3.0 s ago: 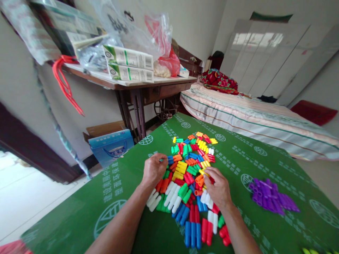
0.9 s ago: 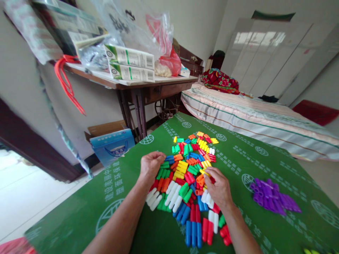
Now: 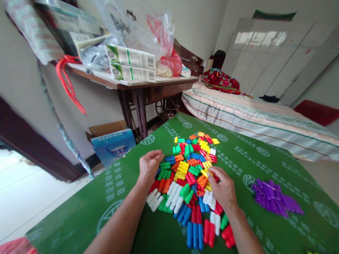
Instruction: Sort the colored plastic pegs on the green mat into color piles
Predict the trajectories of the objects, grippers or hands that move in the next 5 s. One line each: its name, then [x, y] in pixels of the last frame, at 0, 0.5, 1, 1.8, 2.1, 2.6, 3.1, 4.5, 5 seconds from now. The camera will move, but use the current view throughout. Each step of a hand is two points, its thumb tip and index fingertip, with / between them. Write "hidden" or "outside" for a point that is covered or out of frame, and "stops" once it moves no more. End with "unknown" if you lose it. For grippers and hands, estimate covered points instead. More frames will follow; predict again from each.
left hand: [164, 155]/[163, 154] [161, 153]/[159, 152] [159, 155]/[158, 154] [160, 156]/[160, 156] [160, 155]/[160, 156] [158, 155]/[159, 154] [158, 155]/[158, 153] [157, 154]/[156, 152] [156, 154]/[155, 152]
right hand: [211, 174]/[207, 171] [220, 172]/[219, 171] [219, 173]/[218, 171] [219, 173]/[217, 172] [219, 173]/[218, 172] [219, 174]/[217, 172] [219, 174]/[218, 172] [213, 173]/[211, 173] [207, 175]/[205, 176]

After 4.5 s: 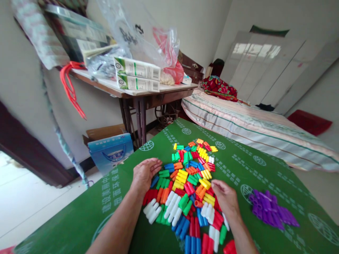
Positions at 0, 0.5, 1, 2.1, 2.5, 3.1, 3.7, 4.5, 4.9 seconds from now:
row of short white pegs: [208, 212] [208, 212] [208, 212] [208, 212] [208, 212] [208, 212] [206, 213] [200, 205] [200, 205]
left hand: [157, 163]/[156, 160] [156, 162]/[155, 160] [157, 159]/[158, 157] [157, 158]/[157, 155] [157, 157]/[158, 155] [158, 156]/[159, 153] [162, 156]/[162, 155] [162, 154]/[161, 151] [166, 149]/[162, 144]
right hand: [212, 184]/[210, 183] [206, 185]/[204, 186] [205, 153]/[208, 148] [196, 153]/[199, 149] [204, 157]/[207, 154] [229, 217]/[231, 204] [211, 215]/[219, 199] [211, 212]/[216, 200] [209, 217]/[214, 203]

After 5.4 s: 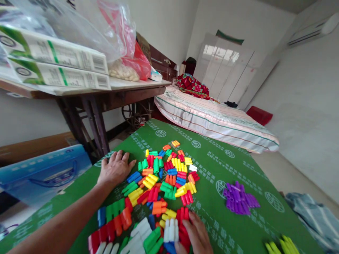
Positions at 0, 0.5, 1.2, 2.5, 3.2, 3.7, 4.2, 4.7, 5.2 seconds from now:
row of short white pegs: [171, 231] [171, 231] [171, 231] [173, 231] [205, 156] [204, 159] [202, 157] stops
right hand: [183, 237]/[185, 221] [196, 183]/[193, 177] [195, 168]/[196, 169] [176, 243]/[177, 233] [204, 158]/[206, 161] [198, 164]/[205, 164] [198, 163]/[203, 162] [197, 159]/[203, 159] [175, 184]/[172, 175]

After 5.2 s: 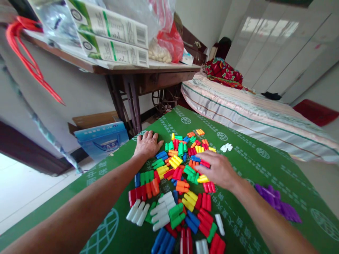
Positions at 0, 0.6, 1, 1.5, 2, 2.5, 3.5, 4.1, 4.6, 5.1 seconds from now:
large bunch of white pegs: [163, 210] [155, 215] [189, 174] [228, 151] [232, 150] [231, 156] [228, 150] stops
three long white pegs: [138, 212] [138, 212] [138, 212] [138, 212] [138, 212] [138, 212] [138, 212] [130, 216] [196, 164] [223, 143]
right hand: [198, 166]/[196, 158] [154, 232]/[155, 212] [191, 174]/[185, 169] [226, 147]/[227, 149] [229, 148]/[233, 152] [224, 150]/[233, 153] [225, 151]/[232, 150] [131, 237]/[138, 212] unknown

